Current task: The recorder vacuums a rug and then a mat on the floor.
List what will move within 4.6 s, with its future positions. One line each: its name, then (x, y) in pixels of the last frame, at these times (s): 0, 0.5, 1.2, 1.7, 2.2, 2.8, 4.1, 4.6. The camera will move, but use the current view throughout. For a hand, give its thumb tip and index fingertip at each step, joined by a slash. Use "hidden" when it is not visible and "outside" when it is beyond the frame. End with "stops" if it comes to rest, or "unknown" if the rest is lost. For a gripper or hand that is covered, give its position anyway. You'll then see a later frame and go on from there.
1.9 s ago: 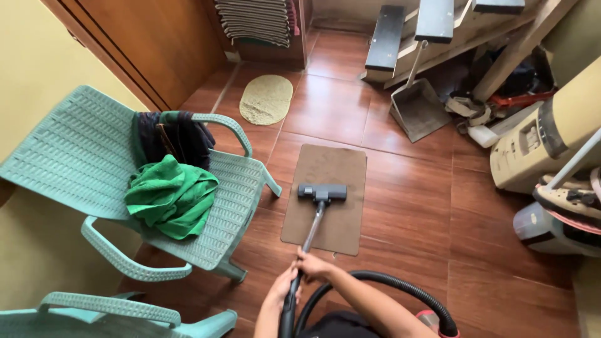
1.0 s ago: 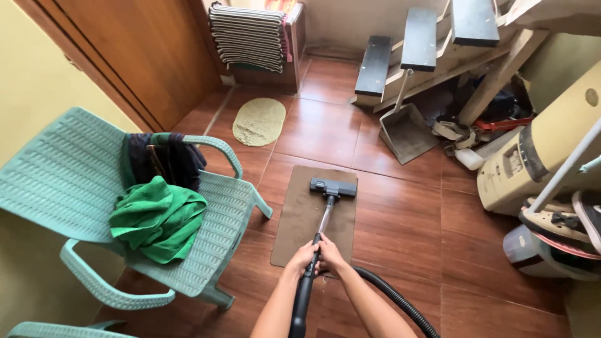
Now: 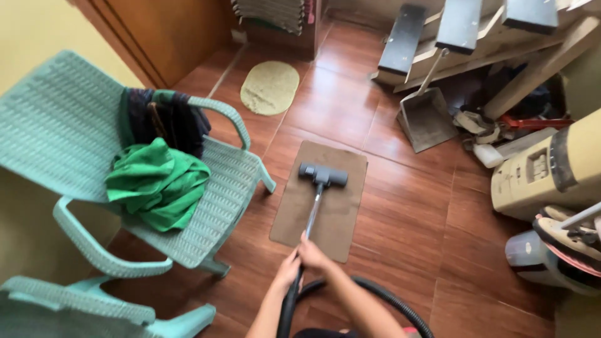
vacuum cleaner wand with floor head and hose: (311, 218) (292, 252) (304, 227) (312, 210) (292, 230) (301, 210) (337, 214) (301, 260)
left hand: (301, 255)/(303, 244) (270, 308)/(270, 294) (294, 262)/(295, 251) (304, 238)/(307, 233) (271, 278)/(271, 263) (296, 238)/(302, 231) (333, 237)/(333, 226) (271, 320)/(273, 303)
right hand: (300, 245)/(303, 231) (268, 296)/(266, 282) (295, 253)/(294, 239) (302, 223)/(301, 214) (274, 256)/(275, 246) (304, 232)/(309, 222) (331, 233)/(332, 224) (281, 288)/(303, 272)

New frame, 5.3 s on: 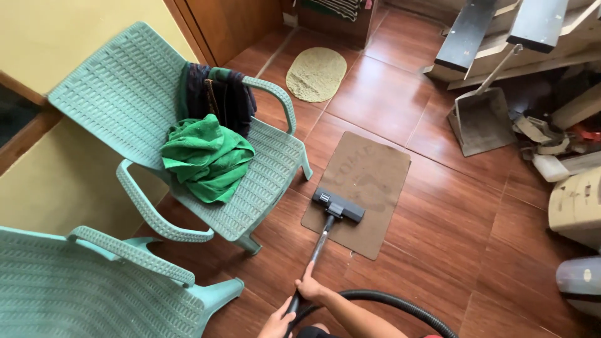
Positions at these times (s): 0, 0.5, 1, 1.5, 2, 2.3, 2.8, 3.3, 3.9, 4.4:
vacuum cleaner wand with floor head and hose: (318, 249) (324, 228) (318, 251) (336, 254) (370, 225) (374, 227) (380, 205) (352, 216) (354, 219) (358, 208)
left hand: (297, 311)/(297, 291) (321, 275)/(310, 253) (301, 310)/(299, 285) (314, 302)/(314, 276) (362, 259)/(359, 238) (366, 259)/(365, 249) (370, 243)/(368, 248) (335, 261)/(337, 271) (341, 264)/(345, 266) (348, 247)/(352, 255)
right hand: (297, 278)/(319, 260) (312, 249)/(330, 232) (301, 270)/(308, 253) (312, 274)/(319, 265) (359, 239)/(358, 237) (364, 246)/(366, 240) (372, 217)/(374, 215) (340, 232)/(346, 228) (342, 246)/(347, 237) (343, 228)/(348, 223)

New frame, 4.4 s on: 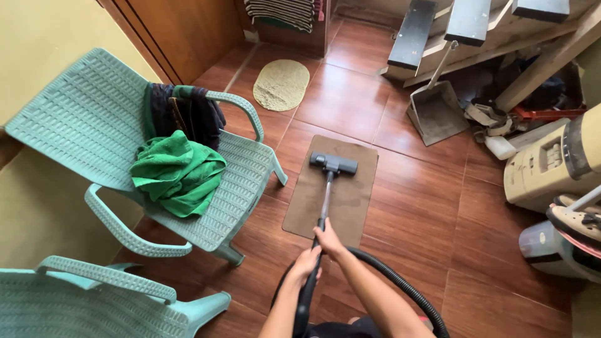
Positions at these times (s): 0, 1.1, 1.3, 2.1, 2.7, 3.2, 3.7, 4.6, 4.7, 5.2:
vacuum cleaner wand with floor head and hose: (325, 207) (319, 221) (324, 215) (321, 223) (316, 228) (347, 216) (353, 195) (339, 189) (329, 199) (323, 189)
left hand: (319, 245)/(324, 253) (305, 268)/(310, 279) (308, 255)/(311, 270) (311, 268)/(312, 283) (297, 284)/(302, 295) (326, 267)/(330, 279) (341, 224)/(345, 241) (325, 222)/(329, 239) (315, 242)/(321, 255) (317, 222)/(320, 236)
right hand: (314, 228)/(318, 223) (305, 245)/(319, 239) (308, 234)/(325, 229) (306, 245)/(320, 241) (301, 258)/(313, 252) (329, 243)/(346, 227) (342, 224)/(342, 218) (326, 215)/(331, 201) (316, 234)/(321, 219) (314, 215)/(324, 201)

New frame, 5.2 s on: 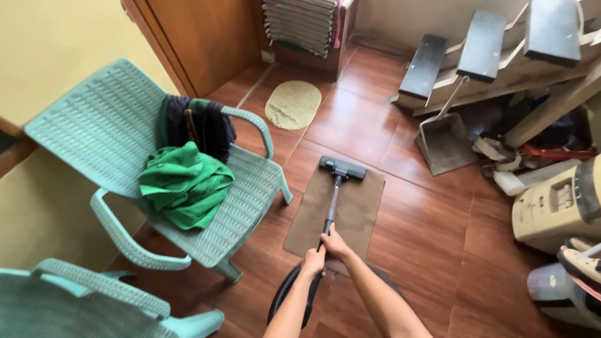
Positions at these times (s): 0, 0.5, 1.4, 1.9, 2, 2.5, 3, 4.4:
vacuum cleaner wand with floor head and hose: (332, 210) (309, 254) (310, 256) (317, 253) (320, 252) (318, 255) (318, 254) (318, 244)
left hand: (323, 244)/(326, 258) (285, 306)/(291, 319) (303, 292)/(300, 286) (311, 279)/(313, 291) (312, 277)/(314, 290) (321, 285)/(321, 292) (310, 275)/(312, 285) (310, 299)/(306, 277)
right hand: (321, 236)/(331, 222) (284, 299)/(309, 274) (295, 279)/(311, 265) (308, 277)/(303, 273) (311, 274)/(303, 271) (315, 284)/(302, 272) (306, 290)/(294, 277) (305, 263)/(307, 250)

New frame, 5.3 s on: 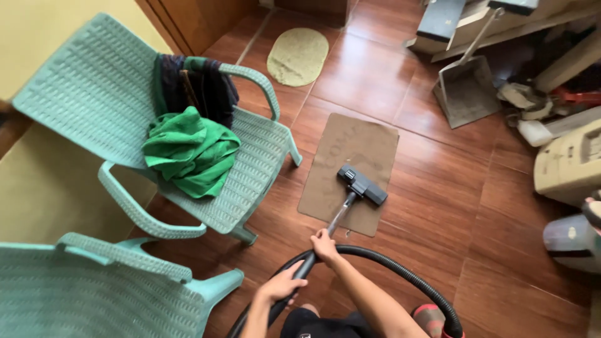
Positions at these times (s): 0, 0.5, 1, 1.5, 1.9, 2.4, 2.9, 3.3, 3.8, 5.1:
vacuum cleaner wand with floor head and hose: (336, 222) (352, 234) (367, 201) (371, 178) (333, 195) (332, 193) (331, 194) (340, 185) (357, 185) (375, 182)
left hand: (306, 283)/(307, 260) (313, 294)/(312, 290) (362, 246)/(361, 244) (368, 217)/(368, 220) (316, 249)/(315, 250) (319, 240)/(320, 244) (321, 246)/(322, 250) (331, 252)/(324, 227) (349, 239)/(344, 217) (370, 216)/(372, 222)
right hand: (314, 237)/(318, 238) (325, 250)/(333, 242) (355, 221)/(368, 211) (360, 195)/(370, 185) (313, 227)/(332, 213) (314, 220)/(330, 205) (319, 229)/(331, 214) (329, 208)/(333, 201) (343, 202)/(352, 191) (368, 210)/(373, 199)

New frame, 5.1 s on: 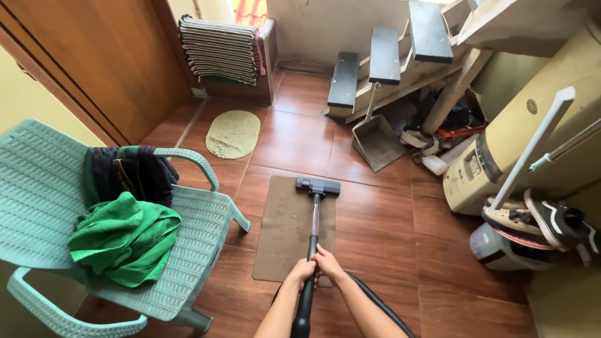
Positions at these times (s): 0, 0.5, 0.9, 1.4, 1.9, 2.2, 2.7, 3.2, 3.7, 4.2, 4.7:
vacuum cleaner wand with floor head and hose: (315, 227) (313, 240) (312, 227) (300, 270) (310, 253) (310, 272) (308, 277) (302, 276) (293, 292) (268, 306) (288, 298)
left hand: (318, 261)/(320, 266) (308, 289)/(307, 294) (312, 261)/(316, 269) (289, 311)/(291, 317) (304, 280)/(306, 279) (307, 304)/(299, 311) (301, 319)/(303, 305) (298, 310)/(298, 302) (283, 330)/(285, 325) outside (280, 330)/(286, 323)
right hand: (315, 256)/(318, 244) (300, 267)/(301, 256) (311, 255)/(319, 242) (289, 287)/(294, 280) (307, 274)/(312, 262) (297, 291)/(310, 276) (297, 300)/(308, 288) (294, 289)/(303, 274) (278, 312)/(297, 294) (258, 332)/(278, 308) (280, 314)/(291, 296)

